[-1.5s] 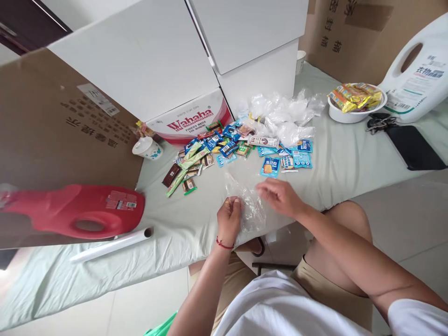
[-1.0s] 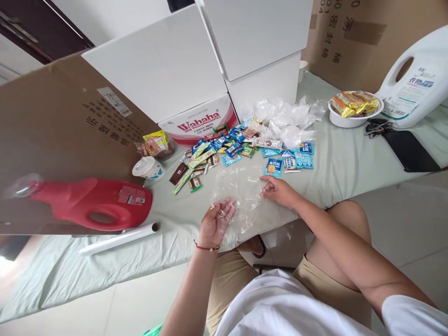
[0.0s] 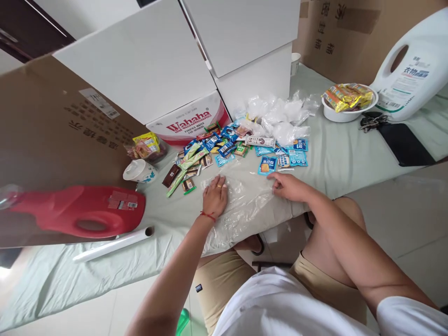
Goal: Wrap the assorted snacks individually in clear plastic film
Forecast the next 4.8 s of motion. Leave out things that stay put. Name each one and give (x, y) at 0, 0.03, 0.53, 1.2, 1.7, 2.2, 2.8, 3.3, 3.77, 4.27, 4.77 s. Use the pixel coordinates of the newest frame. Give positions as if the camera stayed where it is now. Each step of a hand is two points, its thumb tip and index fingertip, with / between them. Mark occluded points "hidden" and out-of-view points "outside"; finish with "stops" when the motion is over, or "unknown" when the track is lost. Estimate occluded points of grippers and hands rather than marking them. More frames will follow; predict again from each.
light blue snack packet: (298, 159) (298, 159) (299, 156) (292, 153) (271, 158) (251, 171) (225, 188) (230, 192) stops
blue cracker packet: (267, 165) (267, 165) (267, 165) (267, 165) (268, 168) (252, 178) (229, 193) (228, 197) stops
clear plastic tub: (148, 151) (148, 151) (148, 151) (148, 151) (148, 151) (148, 151) (148, 151) (148, 151) (148, 151) (144, 156) (157, 157)
bunch of yellow, pink and red snack packets: (146, 146) (146, 146) (146, 146) (146, 146) (146, 146) (146, 146) (146, 146) (146, 146) (146, 146) (142, 151) (157, 150)
left hand: (227, 186)/(227, 179) (226, 186)/(226, 178) (224, 187)/(221, 176) (224, 187)/(222, 175) (223, 187)/(221, 174) (224, 187)/(223, 174) (207, 182)/(210, 170) (213, 185)/(214, 173) (207, 188)/(208, 175) (158, 164)/(154, 160) (165, 158)/(160, 158)
right hand: (273, 193)/(264, 179) (276, 194)/(266, 182) (303, 157)/(303, 148) (283, 153)/(294, 156) (267, 164)/(277, 159) unknown

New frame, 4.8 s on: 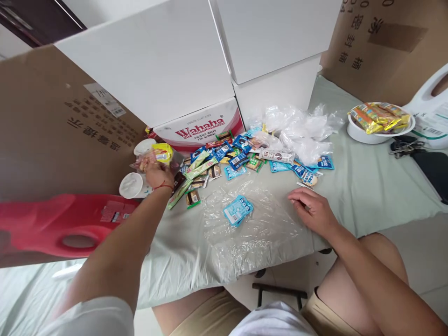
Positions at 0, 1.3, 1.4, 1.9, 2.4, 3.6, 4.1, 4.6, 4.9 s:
clear plastic tub: (160, 162) (273, 216) (307, 226) (346, 82) (328, 80) hidden hidden hidden hidden
bunch of yellow, pink and red snack packets: (160, 155) (227, 152) stops
paper cup with blue leaf print: (134, 187) (134, 187) (134, 187) (134, 187) (145, 190) hidden hidden (301, 206) (319, 224)
white bowl of gold snack packets: (379, 123) (379, 123) (379, 123) (379, 123) (379, 123) (377, 115) (324, 73) hidden hidden
crumpled plastic film wad: hidden hidden hidden hidden hidden hidden hidden (284, 197) (306, 219)
left hand: (169, 165)/(164, 166) (261, 208)/(266, 213) (270, 229)/(273, 226) (203, 260)/(208, 254) (150, 201)/(147, 198) unknown
right hand: (293, 200)/(285, 200) (308, 253)/(296, 230) (348, 270)/(337, 270) (352, 83)/(361, 71) (304, 203)/(298, 199) (377, 132)/(377, 132) (333, 94)/(340, 82) (353, 204)/(313, 187) (365, 224)/(305, 210)

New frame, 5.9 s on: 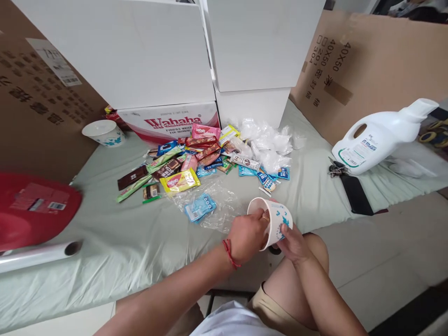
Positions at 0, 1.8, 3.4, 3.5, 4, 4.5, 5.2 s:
paper cup with blue leaf print: (272, 223) (286, 102) hidden hidden hidden hidden hidden
crumpled plastic film wad: (262, 222) (255, 193) (259, 156) stops
right hand: (282, 220)/(271, 202) (255, 202)/(249, 172) unknown

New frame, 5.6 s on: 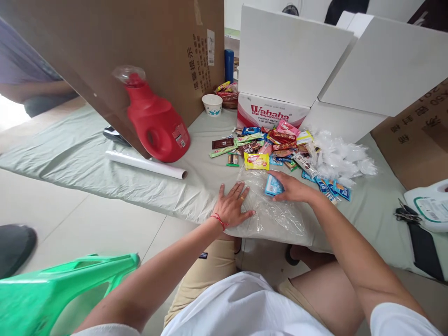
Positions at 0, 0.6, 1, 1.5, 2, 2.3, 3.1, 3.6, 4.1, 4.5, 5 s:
clear plastic film sheet: (267, 205) (267, 205) (267, 205) (267, 205) (267, 205) (267, 205) (267, 205) (267, 205) (267, 205) (262, 208) (258, 195)
light blue snack packet: (273, 186) (265, 194) (273, 192) stops
light blue snack packet: hidden hidden (344, 190) (338, 188) (331, 183) (329, 185) (337, 184) (266, 187) (275, 183) stops
left hand: (254, 211)/(250, 188) (252, 210)/(249, 190) (249, 203)/(250, 189) (249, 204)/(249, 190) (249, 203)/(248, 189) (249, 204)/(248, 189) (250, 205)/(248, 187) (250, 204)/(246, 187) (241, 198)/(241, 186) (233, 240)/(244, 223) (228, 177)/(227, 182)
right hand: (272, 200)/(265, 172) (262, 202)/(260, 185) (316, 187)/(310, 184) (337, 193)/(335, 182) (323, 183)/(329, 182) (330, 192)/(331, 183) (341, 185)/(335, 177) (269, 185)/(261, 179) (282, 205)/(277, 191) (295, 224)/(289, 223) (291, 182)/(289, 186)

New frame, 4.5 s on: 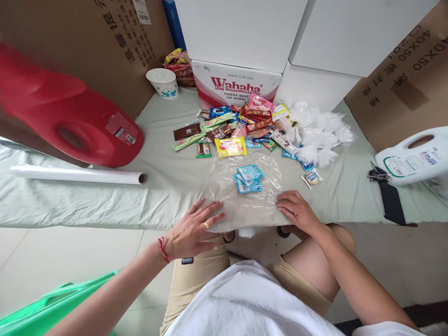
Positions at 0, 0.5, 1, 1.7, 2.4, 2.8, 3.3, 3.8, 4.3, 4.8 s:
clear plastic film sheet: (246, 196) (240, 182) (242, 179) (252, 178) (253, 184) (256, 182) stops
left hand: (218, 238)/(227, 218) (198, 171)/(198, 177) (257, 205)/(264, 198) (247, 178)/(250, 168) (249, 178)/(246, 174) (261, 184)/(258, 172) (257, 186)/(252, 182) (252, 182)/(253, 185) (258, 193)/(258, 178) (252, 176)/(248, 173)
right hand: (280, 208)/(275, 207) (271, 165)/(271, 168) (265, 162)/(265, 164) (250, 162)/(252, 158) (258, 176)/(252, 179) (261, 172)/(256, 175) (266, 168)/(264, 172) (260, 164)/(258, 169) (259, 163)/(258, 168) (259, 163)/(255, 166)

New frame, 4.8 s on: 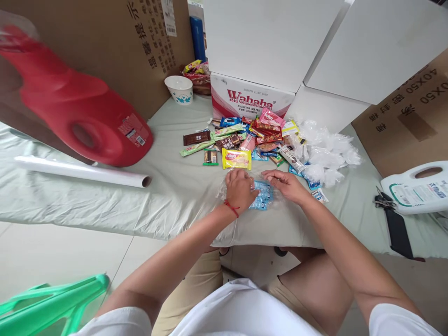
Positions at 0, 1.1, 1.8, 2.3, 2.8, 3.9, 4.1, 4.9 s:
clear plastic film sheet: (260, 195) (261, 198) (267, 202) (260, 200) (258, 199) (350, 195) (337, 196) (366, 201)
light blue snack packet: (261, 197) (261, 198) (262, 196) (259, 197) (258, 199) (350, 195) (337, 197) (366, 201)
blue cracker packet: hidden hidden hidden hidden hidden (347, 196) (335, 198) (364, 204)
light blue snack packet: (262, 190) (266, 193) (268, 194) (264, 195) (262, 197) (351, 195) (338, 197) (366, 201)
crumpled plastic film wad: (323, 175) (323, 175) (323, 175) (323, 175) (323, 175) (323, 175) (323, 175) (320, 161)
left hand: (257, 190)/(253, 186) (256, 190)/(254, 191) (258, 207)/(268, 201) (266, 224)/(270, 211) (255, 200)/(244, 191) (254, 205)/(256, 204) (241, 199)/(241, 197) (264, 198)/(261, 199)
right hand: (266, 179)/(262, 180) (255, 215)/(250, 211) (281, 201)/(281, 202) (273, 196)/(271, 196) (270, 201)/(264, 194) (363, 194)/(362, 189) (353, 197)/(351, 194) (323, 171)/(319, 170)

